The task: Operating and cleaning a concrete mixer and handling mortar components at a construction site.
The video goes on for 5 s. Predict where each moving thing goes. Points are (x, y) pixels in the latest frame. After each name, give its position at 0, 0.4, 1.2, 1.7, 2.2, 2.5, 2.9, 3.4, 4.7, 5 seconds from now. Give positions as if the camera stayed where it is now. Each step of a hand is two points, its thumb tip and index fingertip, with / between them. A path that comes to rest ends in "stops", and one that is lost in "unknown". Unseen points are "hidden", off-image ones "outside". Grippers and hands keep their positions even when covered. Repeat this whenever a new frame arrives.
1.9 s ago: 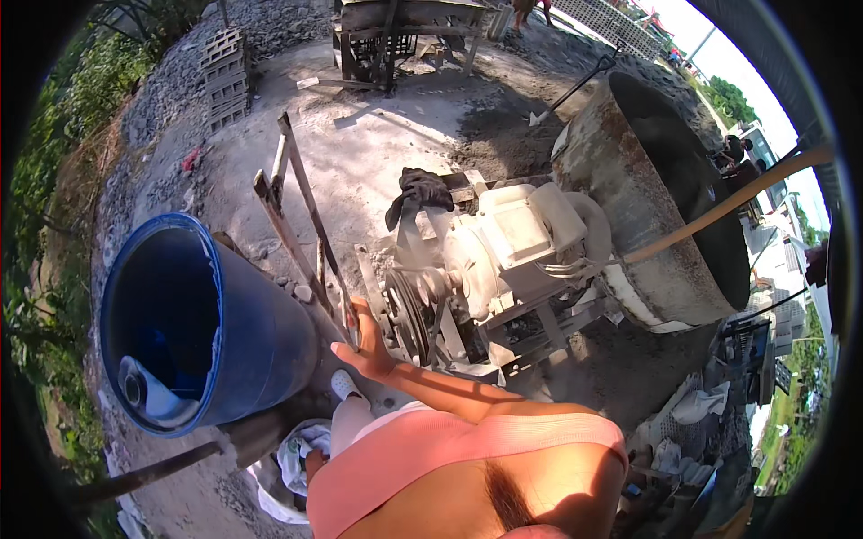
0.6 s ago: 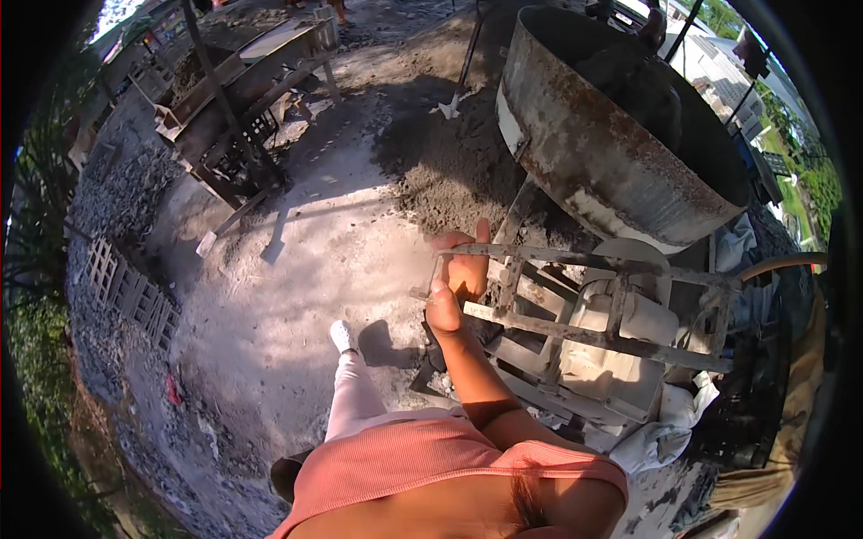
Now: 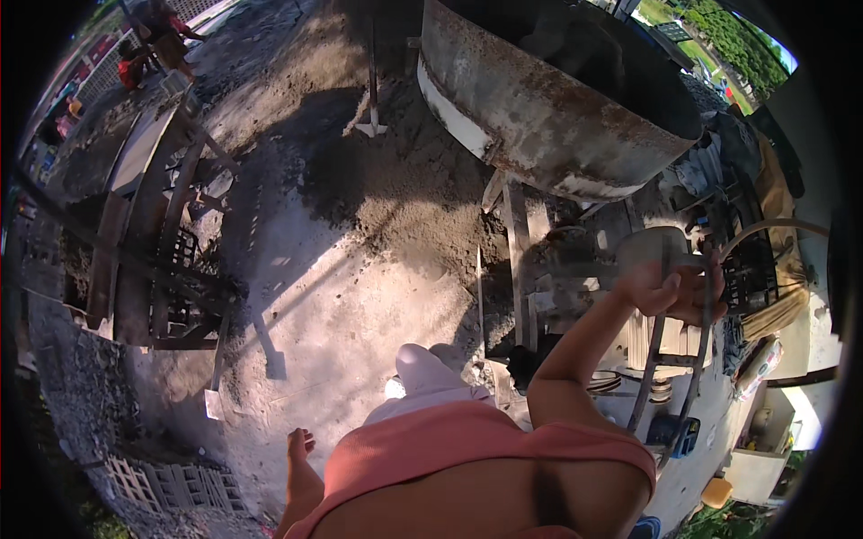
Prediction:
ladder-shaped metal frame: (677, 353) (606, 251) (439, 82) (454, 66) (455, 49) (462, 53) (510, 15) outside (399, 47) (433, 41)
left hand: (298, 431)/(304, 430) (312, 315)/(318, 318) (340, 83)/(343, 92) (451, 35)/(447, 49) (452, 27)/(457, 29) (460, 24)/(458, 35) (450, 29)/(463, 41) (404, 20)/(421, 32) (431, 40)/(447, 44) (453, 47)/(468, 52)
right hand: (675, 274)/(716, 291) (611, 172)/(625, 177) (417, 74)/(435, 66) (396, 36)/(392, 34) (413, 20)/(412, 19) (450, 25)/(453, 26) (460, 22)/(469, 29) (420, 45)/(446, 40) (440, 59)/(458, 44) (444, 56)/(466, 48)

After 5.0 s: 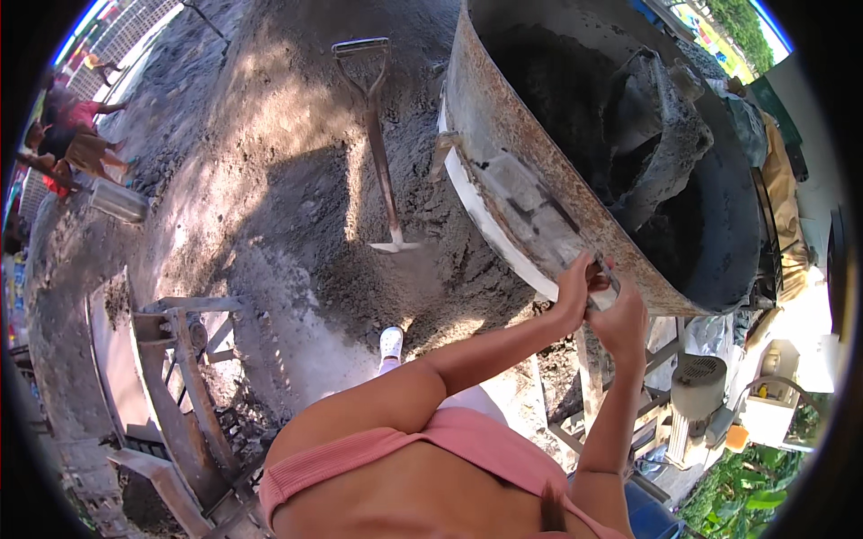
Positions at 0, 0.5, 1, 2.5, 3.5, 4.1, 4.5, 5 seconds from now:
ladder-shaped metal frame: (542, 222) (537, 234) (520, 227) (556, 232) (705, 188) (720, 180) (709, 188) (711, 225)
left hand: (587, 259)/(600, 257) (526, 226)/(546, 227) (439, 238)/(458, 196) (503, 273)/(529, 244) (704, 189)/(694, 192) (710, 173)/(705, 183) (729, 181)/(708, 184) (723, 197)/(712, 220)
right hand: (586, 311)/(612, 281) (592, 310)/(621, 278) (580, 313)/(607, 273) (590, 336)/(631, 308) (693, 236)/(714, 238) (725, 219)/(709, 222) (725, 220)/(706, 237) (723, 250)/(703, 259)

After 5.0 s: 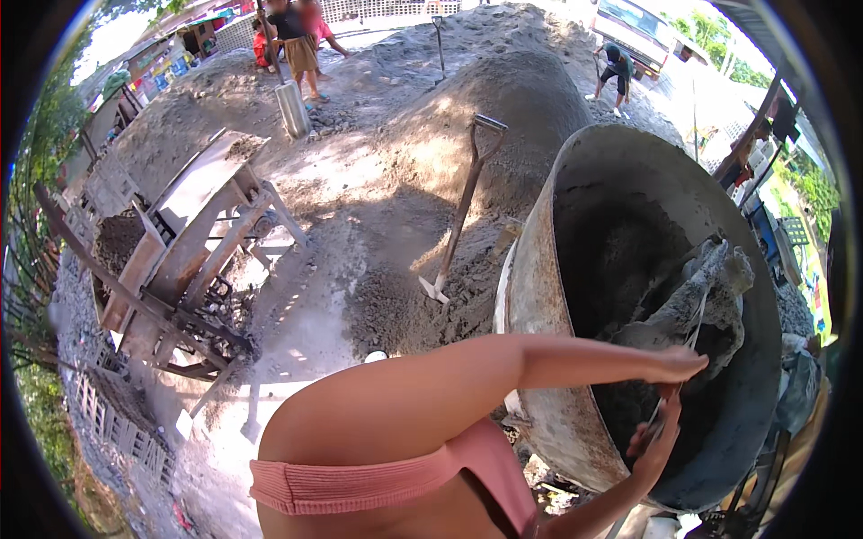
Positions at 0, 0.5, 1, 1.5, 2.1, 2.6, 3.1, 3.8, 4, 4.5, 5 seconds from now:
ladder-shaped metal frame: (678, 377) (659, 388) (671, 391) (653, 397) (653, 401) (653, 405) (656, 411) (649, 391) (631, 364) (478, 203) (458, 128)
left hand: (705, 356)/(685, 378) (675, 368)/(649, 392) (697, 358)/(669, 382) (677, 362)/(656, 382) (649, 432)/(638, 423) (672, 406)/(654, 403) (669, 417)/(641, 418) (639, 399)/(618, 409) (567, 387)/(558, 410) (435, 264)/(445, 278) (437, 141)/(444, 154)
right hand: (677, 400)/(654, 411) (635, 423)/(657, 434) (653, 421)/(661, 436) (658, 437)/(637, 423) (621, 441)/(620, 426) (635, 415)/(642, 415) (625, 421)/(616, 436) (622, 416)/(612, 425) (587, 422)/(576, 423) (476, 287)/(460, 293) (467, 308)/(463, 305)

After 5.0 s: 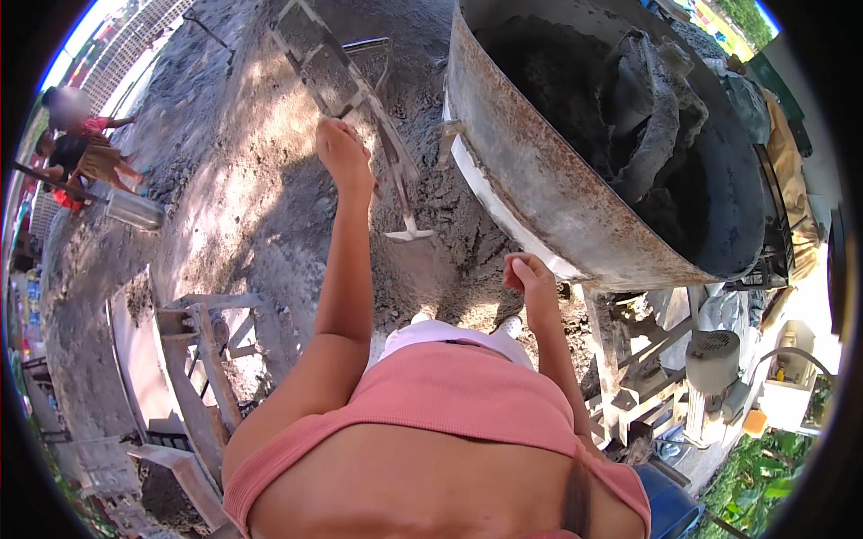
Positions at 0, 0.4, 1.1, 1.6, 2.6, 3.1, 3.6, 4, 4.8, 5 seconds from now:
ladder-shaped metal frame: (340, 88) (537, 121) (703, 208) (737, 349) (729, 339) (690, 333) (679, 324) (676, 302) (681, 307) (698, 357)
left hand: (328, 122)/(349, 129) (486, 135)/(487, 162) (660, 180)/(664, 197) (646, 171)/(637, 170) (645, 177)/(642, 177) (651, 184)/(651, 181) (653, 185)/(653, 186) (646, 175)/(644, 176) stops
right hand: (516, 260)/(506, 258) (579, 245)/(570, 242) (679, 261)/(660, 250) (702, 352)/(690, 345) (701, 365)/(686, 363) (694, 340)/(691, 340) (689, 334)/(686, 333) (670, 313)/(660, 312) (674, 326)/(666, 326) (679, 353)/(676, 352)

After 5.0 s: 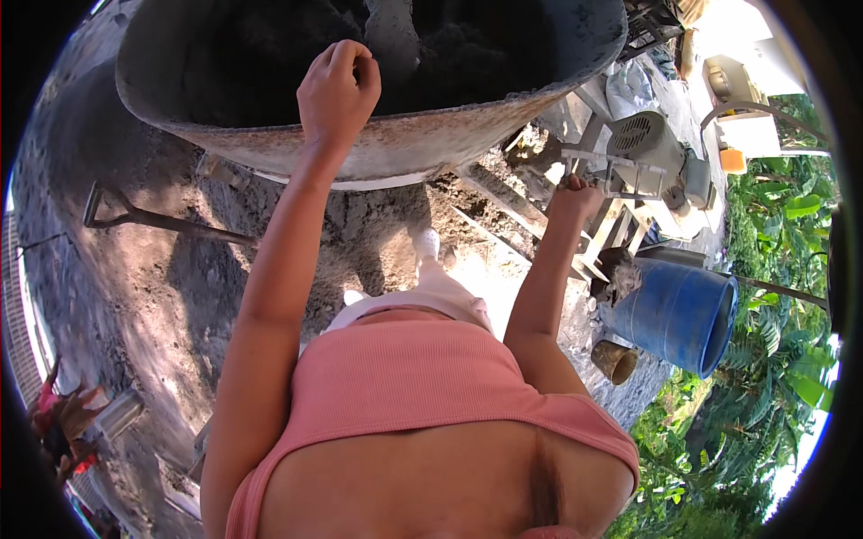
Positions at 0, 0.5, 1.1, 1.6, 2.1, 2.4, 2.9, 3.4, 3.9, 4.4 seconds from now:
ladder-shaped metal frame: (614, 172) (615, 147) (596, 153) (635, 116) (574, 228) (537, 282) (478, 358) (517, 379) hidden hidden
left hand: (364, 56)/(363, 59) (252, 72)/(246, 73) (261, 77)/(250, 79) (256, 73)/(248, 80) (257, 71)/(259, 74) (280, 71)/(278, 74) (267, 371)/(268, 374) (298, 392)/(300, 393) (279, 374)/(281, 368) (220, 363)/(224, 356)
right hand: (588, 180)/(582, 183) (623, 152)/(614, 157) (629, 137)/(627, 149) (641, 121)/(637, 135) (556, 90)/(545, 100) (540, 150)/(523, 151) (482, 376)/(479, 375) (534, 376)/(534, 377) (516, 330)/(511, 331) (272, 302)/(273, 303)

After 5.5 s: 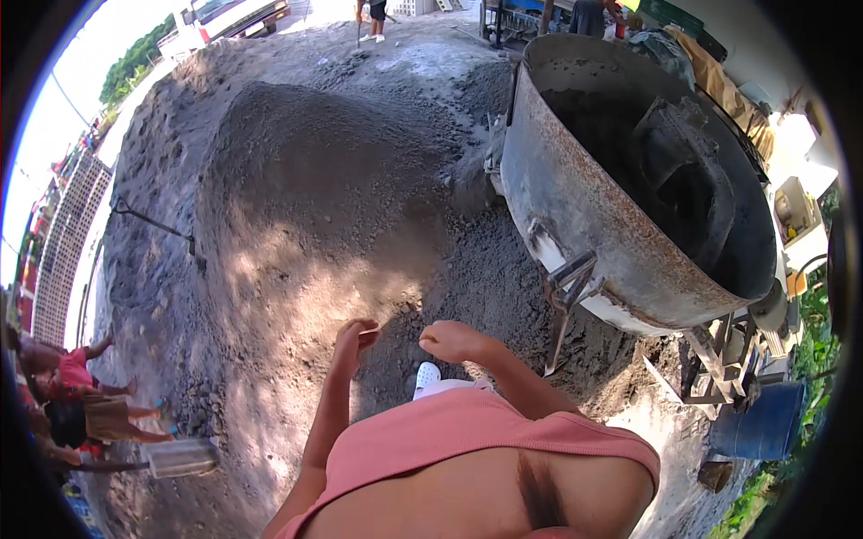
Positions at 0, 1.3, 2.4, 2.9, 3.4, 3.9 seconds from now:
claw hammer: (512, 92) (508, 75) (582, 368) (681, 449) (746, 410) (740, 326)
left hand: (361, 326)/(371, 322) (530, 57)/(520, 63) (679, 320)/(647, 318) (814, 359)/(784, 385) (714, 253)/(697, 244) (726, 262)/(710, 251)
right hand: (427, 349)/(428, 348) (439, 209)/(441, 213) (535, 362)/(543, 355) (646, 480)/(637, 460) (745, 428)/(732, 425) (742, 326)/(733, 326)

